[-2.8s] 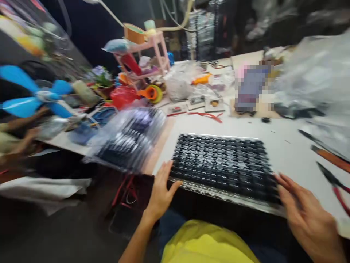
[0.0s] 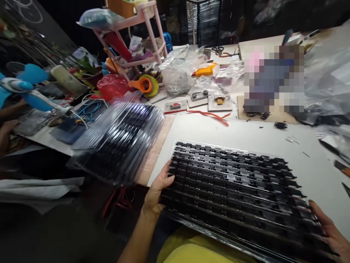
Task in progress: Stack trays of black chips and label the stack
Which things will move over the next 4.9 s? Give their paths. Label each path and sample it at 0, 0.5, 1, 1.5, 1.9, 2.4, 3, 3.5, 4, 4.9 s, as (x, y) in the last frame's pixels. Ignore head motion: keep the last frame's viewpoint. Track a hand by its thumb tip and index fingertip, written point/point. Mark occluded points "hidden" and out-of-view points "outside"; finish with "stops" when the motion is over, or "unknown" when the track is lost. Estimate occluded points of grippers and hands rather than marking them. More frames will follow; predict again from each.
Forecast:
clear tray of black chips: (232, 191) (229, 191) (222, 184) (223, 177) (227, 179) (224, 178) (224, 174) (222, 165) (226, 167) (226, 169)
left hand: (176, 175)/(177, 156) (167, 168)/(174, 159) unknown

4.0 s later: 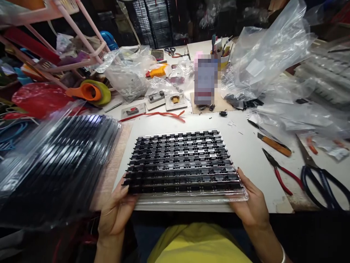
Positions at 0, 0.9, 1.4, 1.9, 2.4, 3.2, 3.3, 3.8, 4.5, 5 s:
left hand: (128, 185)/(126, 166) (129, 185)/(128, 165) (128, 187)/(129, 169) (119, 184)/(124, 169) (120, 184)/(124, 167) (123, 184)/(127, 170) (123, 184)/(128, 170) (123, 184)/(127, 178) (117, 188)/(126, 188) (120, 186)/(127, 187)
right hand: (237, 167)/(228, 162) (241, 173)/(234, 162) (240, 169)/(230, 161) (238, 173)/(230, 163) (237, 171)/(230, 159) (243, 170)/(232, 161) (243, 170)/(232, 161) (243, 171)/(235, 161) (243, 175)/(233, 176) (243, 176)/(239, 178)

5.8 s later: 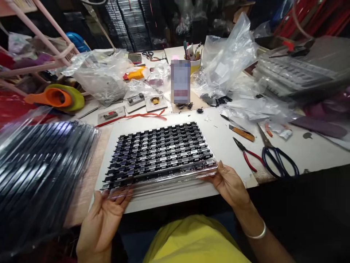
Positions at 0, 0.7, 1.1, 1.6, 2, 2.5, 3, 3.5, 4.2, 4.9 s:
clear tray of black chips: (160, 155) (160, 154) (160, 154) (161, 155) (163, 156) (164, 157) (153, 171) (150, 176) (156, 171) (153, 172)
left hand: (102, 191)/(109, 175) (92, 189)/(103, 174) (89, 188)/(104, 176) (88, 188)/(105, 175) (91, 187)/(101, 186) (90, 188)/(97, 191) (84, 186)/(97, 171) (102, 214)/(102, 195) (153, 142)/(151, 127) (91, 183)/(94, 171)
right hand: (217, 161)/(206, 164) (223, 159)/(209, 167) (226, 160)/(212, 165) (228, 160)/(215, 164) (228, 159)/(217, 163) (228, 155)/(217, 162) (174, 218)/(166, 229) (198, 162)/(196, 152) outside/(114, 238) (203, 159)/(199, 149)

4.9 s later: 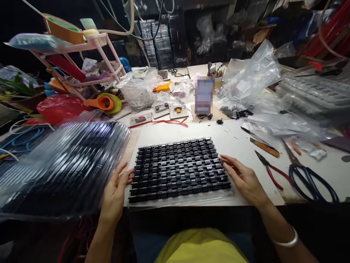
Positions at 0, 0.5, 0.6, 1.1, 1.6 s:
clear tray of black chips: (178, 171) (184, 166) (183, 166) (183, 160) (183, 160)
left hand: (128, 171)/(128, 163) (138, 155)/(139, 150) (137, 154)/(139, 149) (130, 156)/(130, 147) (130, 156)/(129, 146)
right hand: (226, 166)/(221, 157) (225, 155)/(221, 148) (222, 152)/(219, 145) (238, 147)/(228, 141) (242, 147)/(231, 141)

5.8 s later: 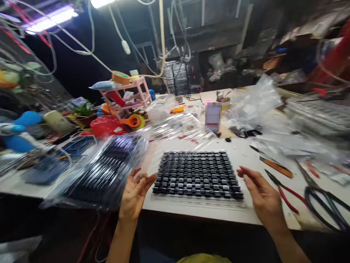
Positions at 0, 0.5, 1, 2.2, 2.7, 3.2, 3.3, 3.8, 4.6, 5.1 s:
clear tray of black chips: (197, 175) (197, 175) (197, 175) (197, 175) (222, 196) (192, 182) (195, 181) stops
clear ribbed plastic tray lid: (170, 139) (154, 142) (186, 158) (194, 172) (220, 192) (192, 178) (195, 178) (195, 177) (196, 178) (196, 167)
left hand: (146, 179)/(140, 169) (170, 189)/(169, 181) (143, 172)/(138, 163) (165, 174)/(164, 163) unknown

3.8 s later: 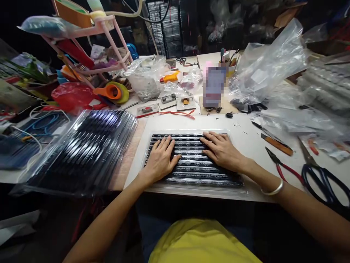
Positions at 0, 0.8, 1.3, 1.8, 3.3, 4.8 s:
clear ribbed plastic tray lid: (190, 159) (192, 160) (194, 150) (261, 126) (205, 99) (189, 158)
left hand: (180, 155)/(177, 141) (144, 164)/(148, 155) (123, 161)/(136, 151) (145, 162)/(147, 150) (138, 142)/(138, 132) (170, 162)/(165, 145)
right hand: (206, 151)/(202, 140) (232, 157)/(235, 146) (251, 147)/(250, 129) (286, 150)/(277, 141) (275, 147)/(270, 134) (200, 162)/(200, 140)

